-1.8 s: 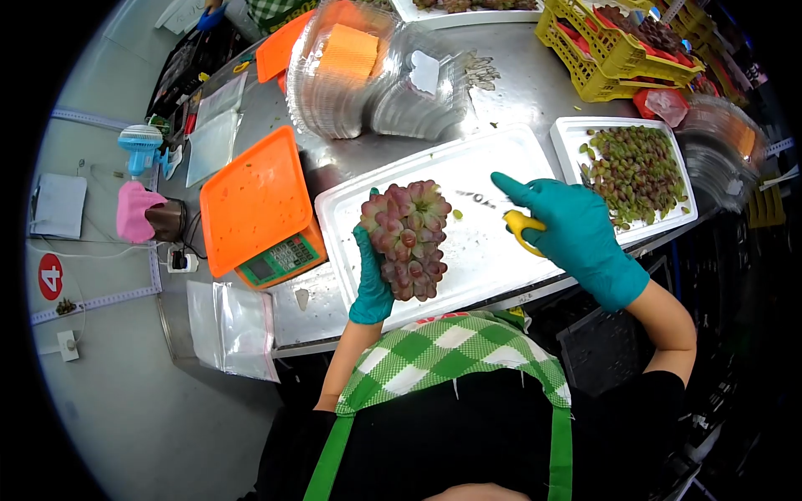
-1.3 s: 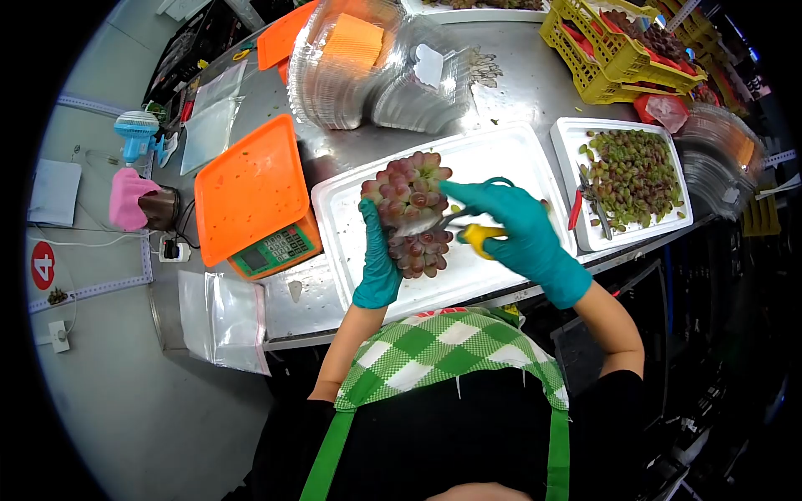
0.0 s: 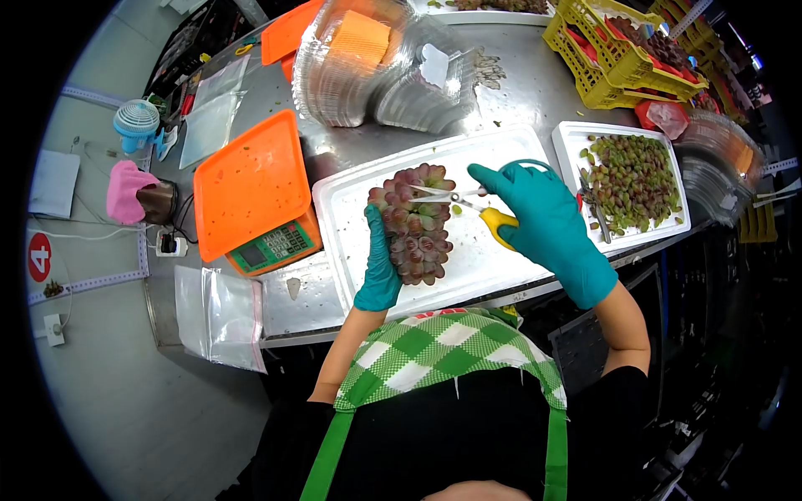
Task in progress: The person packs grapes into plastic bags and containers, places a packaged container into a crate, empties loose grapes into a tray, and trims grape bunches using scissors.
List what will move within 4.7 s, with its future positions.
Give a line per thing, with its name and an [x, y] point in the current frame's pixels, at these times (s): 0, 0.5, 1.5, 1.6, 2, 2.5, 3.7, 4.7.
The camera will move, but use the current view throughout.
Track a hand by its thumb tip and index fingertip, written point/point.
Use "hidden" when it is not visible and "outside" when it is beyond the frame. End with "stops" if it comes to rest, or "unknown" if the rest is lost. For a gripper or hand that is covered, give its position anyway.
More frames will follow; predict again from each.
bunch of red grapes: [418, 229] [413, 222] [421, 221] [413, 215] [382, 196] [395, 199] [407, 202] [380, 204]
yellow-handled scissors: [480, 208] [479, 221] [509, 204] [523, 195] [488, 222] [439, 215] [422, 255] [475, 215]
right hand: [497, 215]/[475, 172] [507, 212]/[477, 179] [523, 213]/[506, 167] [519, 208]/[517, 169] [471, 244]/[479, 203] [423, 238]/[440, 188] [440, 246]/[418, 221] [489, 225]/[474, 174]

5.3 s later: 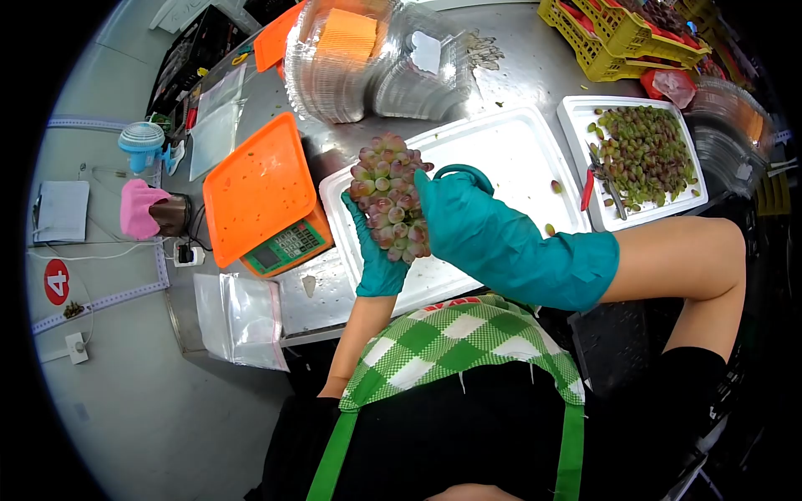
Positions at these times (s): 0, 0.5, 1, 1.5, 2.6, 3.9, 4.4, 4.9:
bunch of red grapes: [392, 197] [398, 196] [402, 195] hidden [405, 197] [393, 194] [390, 196] [371, 197]
yellow-handled scissors: [451, 175] [459, 176] [469, 165] [468, 171] [479, 174] [502, 178] [448, 218] [514, 199]
right hand: [465, 202]/[448, 181] [464, 211]/[465, 202] [469, 201]/[473, 201] [472, 202]/[480, 203] [482, 213]/[480, 204] [495, 219]/[474, 182] [501, 229]/[498, 202] [526, 220]/[527, 188]

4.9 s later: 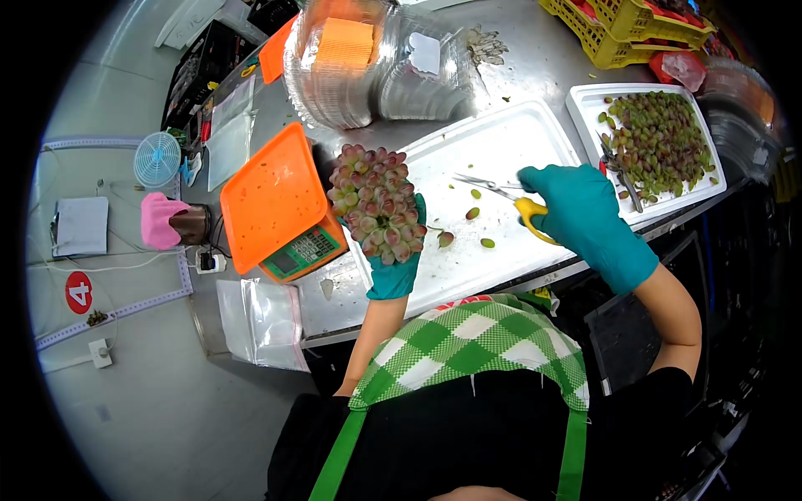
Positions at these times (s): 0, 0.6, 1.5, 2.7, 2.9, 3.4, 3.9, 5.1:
bunch of red grapes: [376, 203] [384, 201] [403, 185] [409, 216] [410, 216] [407, 220] [421, 211] [421, 206]
yellow-handled scissors: [516, 198] [446, 220] [397, 241] [443, 172] [453, 184] [451, 179] [484, 206] [494, 187]
left hand: [399, 205]/[389, 177] [418, 218]/[400, 195] [410, 232]/[427, 216] [385, 205]/[414, 182] [393, 204]/[419, 182] [417, 201]/[434, 174] [424, 200]/[452, 166] [373, 199]/[424, 177]
right hand: [530, 219]/[530, 186] [491, 232]/[483, 203] [404, 219]/[385, 207] [458, 210]/[411, 190] [463, 212]/[416, 191] [473, 211]/[428, 191] [466, 212]/[424, 195] [512, 191]/[489, 157]

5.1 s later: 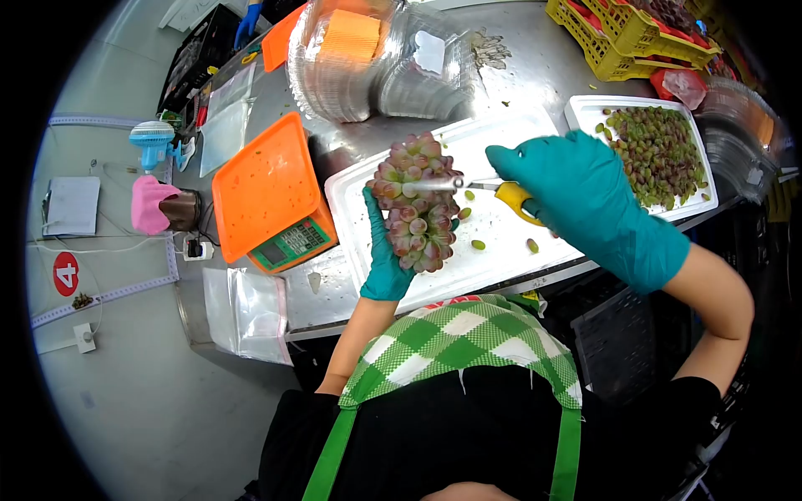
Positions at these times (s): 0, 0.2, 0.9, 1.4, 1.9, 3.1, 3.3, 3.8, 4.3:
bunch of red grapes: [417, 203] [408, 193] [393, 187] hidden hidden [354, 161] [359, 166] [388, 155] [398, 159]
yellow-handled scissors: [494, 188] [480, 197] [430, 244] [468, 239] [461, 219] [505, 208] [514, 218] [496, 200] [459, 218]
left hand: [369, 193]/[422, 174] [350, 193]/[399, 162] [333, 202]/[380, 155] unknown
right hand: [512, 193]/[491, 159] [461, 224]/[467, 174] [441, 240]/[425, 200] [482, 248]/[459, 197] [500, 213]/[465, 172] [507, 221]/[515, 183] [515, 230]/[522, 205] [482, 211]/[484, 172] [450, 221]/[451, 167]

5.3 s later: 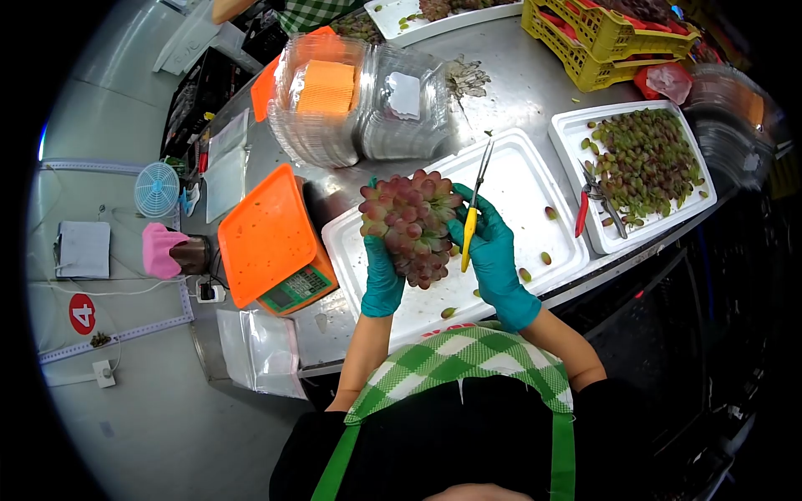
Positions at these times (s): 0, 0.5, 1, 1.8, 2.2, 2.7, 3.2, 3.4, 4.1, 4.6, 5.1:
bunch of red grapes: [412, 225] [431, 218] [394, 238] [380, 217] [388, 222] [413, 233] [411, 248] [407, 250] [400, 254] [388, 250] [391, 252]
yellow-handled scissors: [472, 208] [482, 195] [446, 195] [438, 228] [445, 219] [432, 224] [434, 216] [459, 209] [452, 237] [462, 268] [456, 260]
left hand: [365, 234]/[390, 204] [390, 207]/[373, 179] [383, 228]/[406, 203] [345, 225]/[364, 194] [349, 229]/[367, 199] [372, 236]/[386, 206] [370, 246]/[393, 220] [364, 247]/[401, 222] [359, 251]/[393, 225] [344, 252]/[362, 224] [347, 253]/[367, 224]
right hand: [450, 225]/[460, 189] [479, 198]/[461, 189] [433, 208]/[428, 193] [419, 251]/[426, 210] [425, 241]/[435, 194] [427, 236]/[431, 182] [431, 235]/[428, 198] [450, 228]/[448, 183] [447, 245]/[438, 206] [468, 280]/[457, 241] [472, 270]/[450, 238]

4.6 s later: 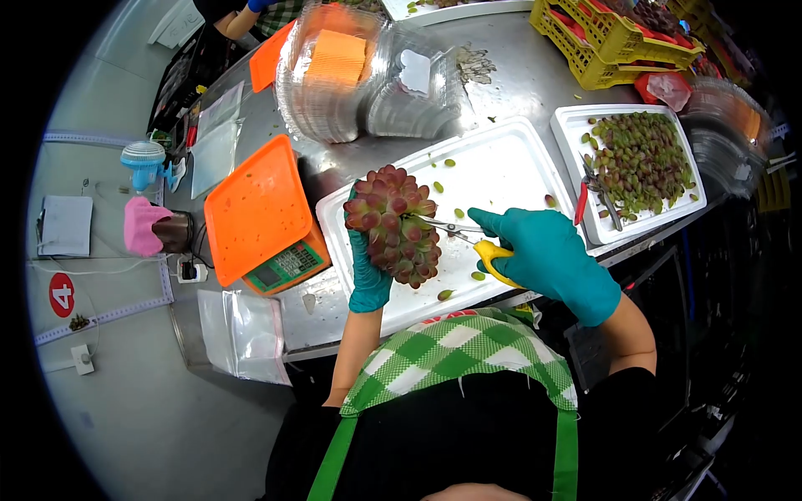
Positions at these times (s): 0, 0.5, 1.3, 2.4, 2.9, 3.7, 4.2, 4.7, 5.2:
yellow-handled scissors: [479, 242] [473, 233] [476, 226] [477, 234] [525, 228] [473, 255] [465, 254] stops
right hand: [484, 254]/[475, 215] [488, 245]/[468, 210] [498, 229]/[472, 200] [490, 241]/[468, 214] [520, 233]/[517, 209] [476, 267]/[472, 287] [460, 268]/[467, 278] [466, 265]/[473, 286] [466, 274]/[487, 278]

